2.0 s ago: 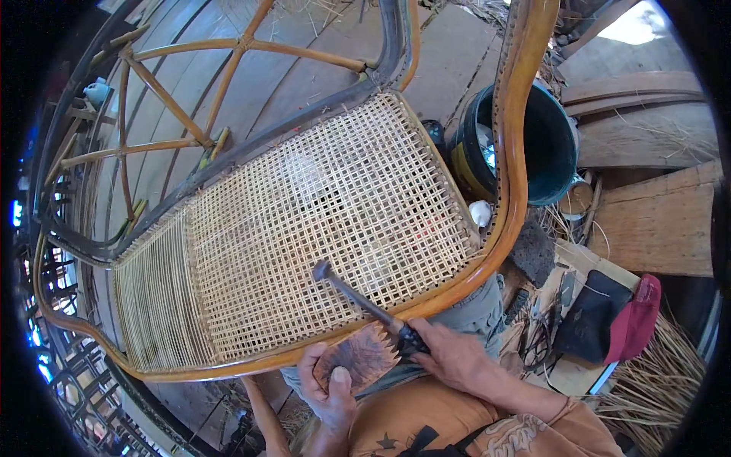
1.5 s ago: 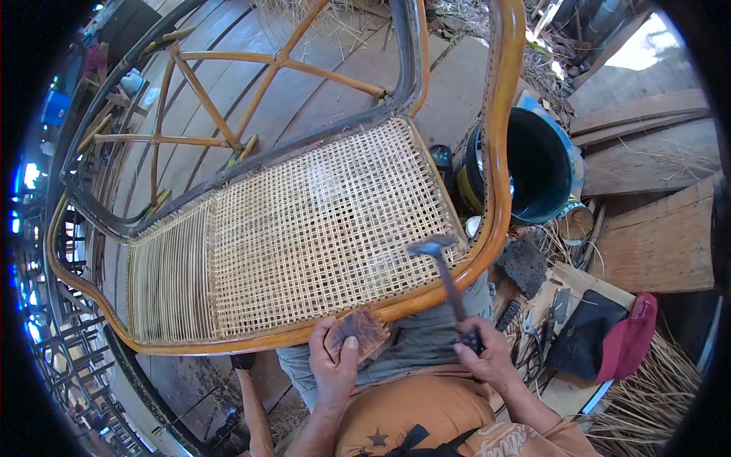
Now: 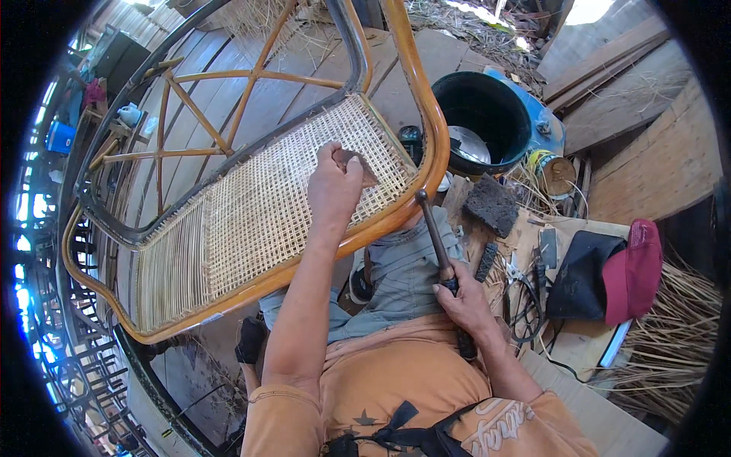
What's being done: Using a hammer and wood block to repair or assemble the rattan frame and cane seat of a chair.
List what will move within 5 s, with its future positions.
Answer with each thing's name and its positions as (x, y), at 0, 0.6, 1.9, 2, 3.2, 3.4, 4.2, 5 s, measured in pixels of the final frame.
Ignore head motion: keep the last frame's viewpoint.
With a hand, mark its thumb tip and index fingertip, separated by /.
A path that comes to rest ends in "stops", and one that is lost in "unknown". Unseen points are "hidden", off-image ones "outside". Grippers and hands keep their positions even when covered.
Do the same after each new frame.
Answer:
hammer with dark wrapped handle: (445, 268) (427, 284) (459, 258) (461, 258) (453, 255) stops
toothed brown wood block: (356, 167) (360, 167) (347, 191) (346, 191) (384, 191) (354, 185) (358, 208) (350, 206)
left hand: (353, 160)/(337, 145) (362, 161)/(345, 147) (338, 192)/(324, 183) (341, 192)/(325, 181) (397, 204)/(367, 173) (364, 195)/(344, 173) (367, 220)/(342, 198) (344, 209)/(327, 194)
right hand: (438, 288)/(447, 267) (429, 305)/(431, 271) (460, 273)/(450, 268) (463, 272)/(453, 267) (470, 253)/(468, 252) (455, 261)/(451, 268) unknown

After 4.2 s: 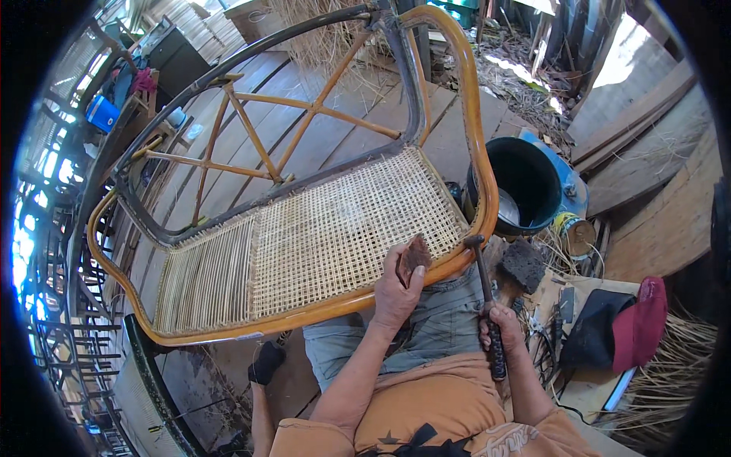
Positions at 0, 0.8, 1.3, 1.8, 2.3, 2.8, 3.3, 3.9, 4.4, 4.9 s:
hammer with dark wrapped handle: (488, 305) (489, 304) (487, 302) (497, 299) (487, 284) (483, 281) (486, 285) stops
toothed brown wood block: (415, 257) (406, 254) (411, 219) (422, 211) (427, 199) (424, 197) (424, 205) (421, 207) (430, 211) (439, 209)
left hand: (420, 268)/(402, 246) (401, 256)/(386, 239) (411, 216)/(396, 202) (421, 206)/(415, 191) (434, 200)/(424, 188) (431, 196)/(425, 186) (433, 203)/(428, 194) (430, 203)/(425, 194) (437, 209)/(432, 201) (441, 212)/(436, 204)

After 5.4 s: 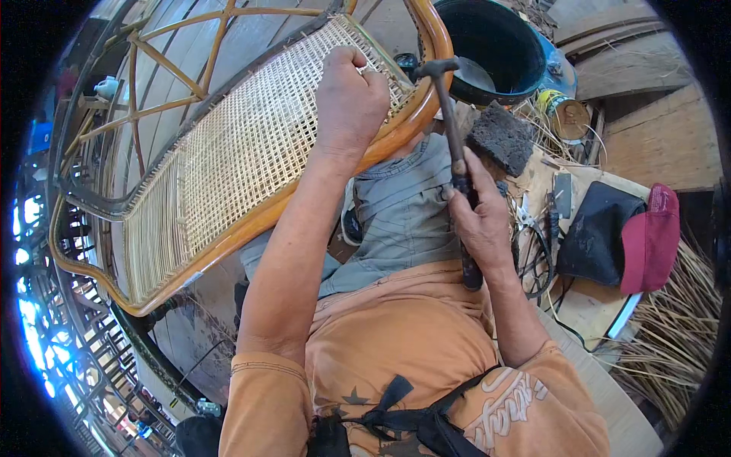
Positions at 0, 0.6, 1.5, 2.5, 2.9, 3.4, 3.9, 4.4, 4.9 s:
hammer with dark wrapped handle: (458, 169) (484, 165) (459, 215) (394, 209) (396, 201) (407, 187) (398, 204) (385, 181) (406, 213)
toothed brown wood block: (337, 73) (308, 79) (345, 68) (349, 76) (355, 72) (360, 70) (331, 72) (337, 65) (320, 86)
left hand: (368, 73)/(359, 63) (299, 66)/(291, 56) (350, 63)/(343, 54) (349, 70)/(344, 59) (359, 71)/(354, 60) (360, 71)/(355, 61) (336, 63)/(329, 55) (337, 57)/(332, 49) (320, 77)/(312, 68)
right hand: (451, 197)/(462, 153) (476, 186)/(487, 149) (451, 234)/(449, 202) (394, 232)/(388, 200) (395, 224)/(390, 191) (407, 209)/(401, 174) (399, 225)/(400, 206) (383, 203)/(376, 173) (404, 236)/(404, 202)

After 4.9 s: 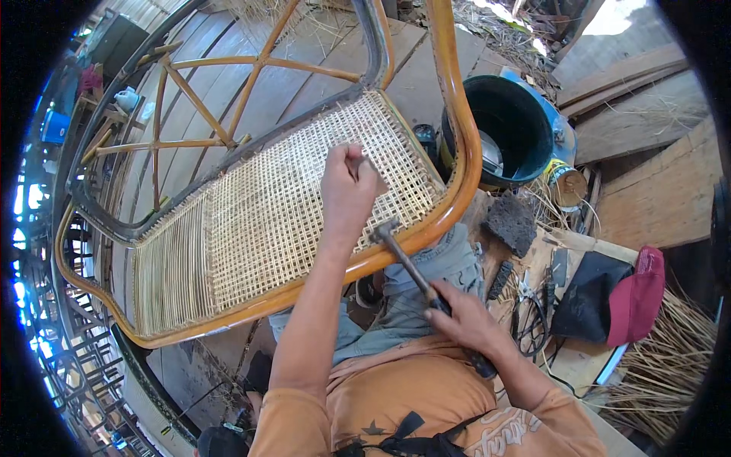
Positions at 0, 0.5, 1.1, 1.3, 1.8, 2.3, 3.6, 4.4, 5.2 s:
hammer with dark wrapped handle: (431, 294) (442, 299) (537, 188) (497, 141) (480, 157) (419, 133) hidden (286, 260) (317, 305)
toothed brown wood block: (365, 174) (338, 190) (380, 315) (349, 305) (281, 298) (212, 324) (222, 322) hidden hidden
rattan chair with woven cane panel: (260, 217) (260, 217) (260, 217) (260, 217) (242, 226) (207, 250) (196, 243) (188, 230) (215, 257)
left hand: (365, 164)/(359, 155) (337, 193)/(325, 176) (372, 324)/(373, 308) (334, 311)/(340, 298) (276, 310)/(272, 294) (210, 332)/(205, 326) (219, 331)/(218, 326) (207, 295)/(209, 289) (235, 319)/(236, 315)
right hand: (429, 313)/(429, 283) (441, 321)/(439, 295) (520, 176)/(520, 176) (492, 102)/(486, 108) (471, 148)/(473, 151) (435, 84)/(420, 88) (437, 51)/(413, 49) (158, 68)/(199, 69) (194, 211)/(226, 143)

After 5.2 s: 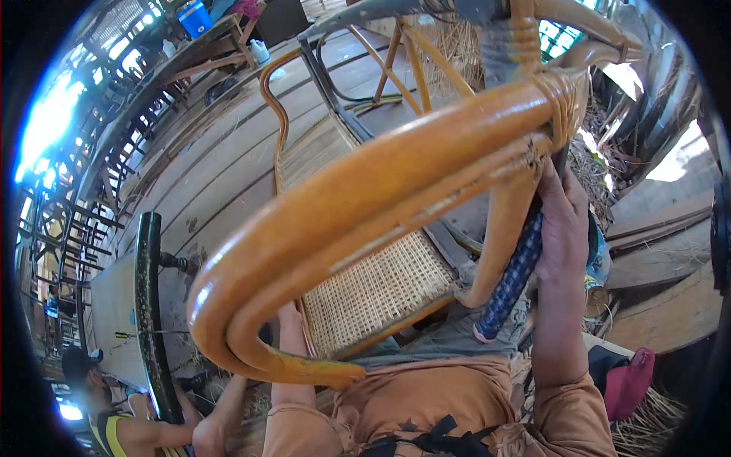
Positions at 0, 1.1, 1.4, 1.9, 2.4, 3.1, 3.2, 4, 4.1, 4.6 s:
hammer with dark wrapped handle: (535, 223) (483, 361) (473, 362) (463, 370) (402, 216) (380, 244) (375, 251) (388, 307) (391, 277) (455, 318)
toothed brown wood block: hidden (378, 264) (379, 274) (338, 201) (358, 175) (332, 185) (347, 179) (378, 224) (384, 233) (429, 300)
rattan chair with woven cane panel: (343, 211) (344, 191) stops
left hand: (282, 281)/(282, 280) (376, 265)/(361, 269) (367, 265)/(355, 260) (333, 192)/(332, 197) (340, 174)/(347, 183) (322, 186)/(317, 189) (339, 173)/(331, 180) (306, 184)/(312, 183) (240, 238)/(250, 229) (398, 269)/(392, 267)
right hand: (547, 159)/(526, 148) (478, 373)/(487, 368) (471, 374)/(475, 360) (413, 307)/(409, 291) (389, 229)/(389, 221) (374, 266)/(375, 260) (363, 259)/(369, 264) (369, 270)/(374, 262) (383, 303)/(381, 284) (457, 348)/(448, 328)

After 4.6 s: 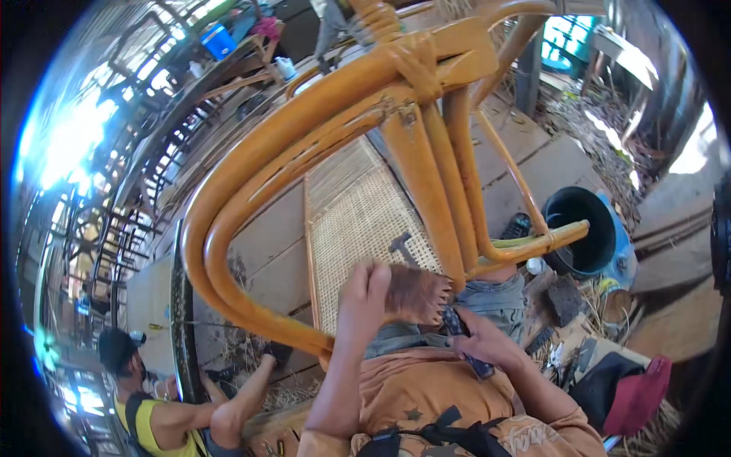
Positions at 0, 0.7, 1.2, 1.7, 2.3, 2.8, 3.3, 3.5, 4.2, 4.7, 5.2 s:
hammer with dark wrapped handle: (450, 315) (406, 298) (401, 292) (395, 294) (397, 270) (400, 267) (401, 306) (398, 307) (398, 292) (407, 310) (415, 313)
toothed brown wood block: (413, 295) (403, 223) (403, 221) (397, 222) (398, 222) (399, 220) (404, 235) (400, 233) (399, 234) (393, 222) (240, 358)
left hand: (383, 265)/(381, 264) (381, 199)/(377, 202) (387, 202)/(379, 198) (385, 196)/(378, 190) (388, 201)/(378, 195) (388, 200)/(379, 196) (391, 213)/(387, 202) (384, 215)/(379, 206) (386, 210)/(383, 201) (378, 222)/(369, 212) (230, 340)/(221, 327)
right hand: (451, 344)/(445, 325) (402, 318)/(398, 306) (400, 314)/(397, 308) (396, 315)/(396, 313) (393, 290)/(397, 288) (396, 283)/(400, 282) (398, 329)/(400, 305) (397, 330)/(397, 300) (401, 309)/(401, 285) (408, 332)/(410, 302) (422, 346)/(420, 324)

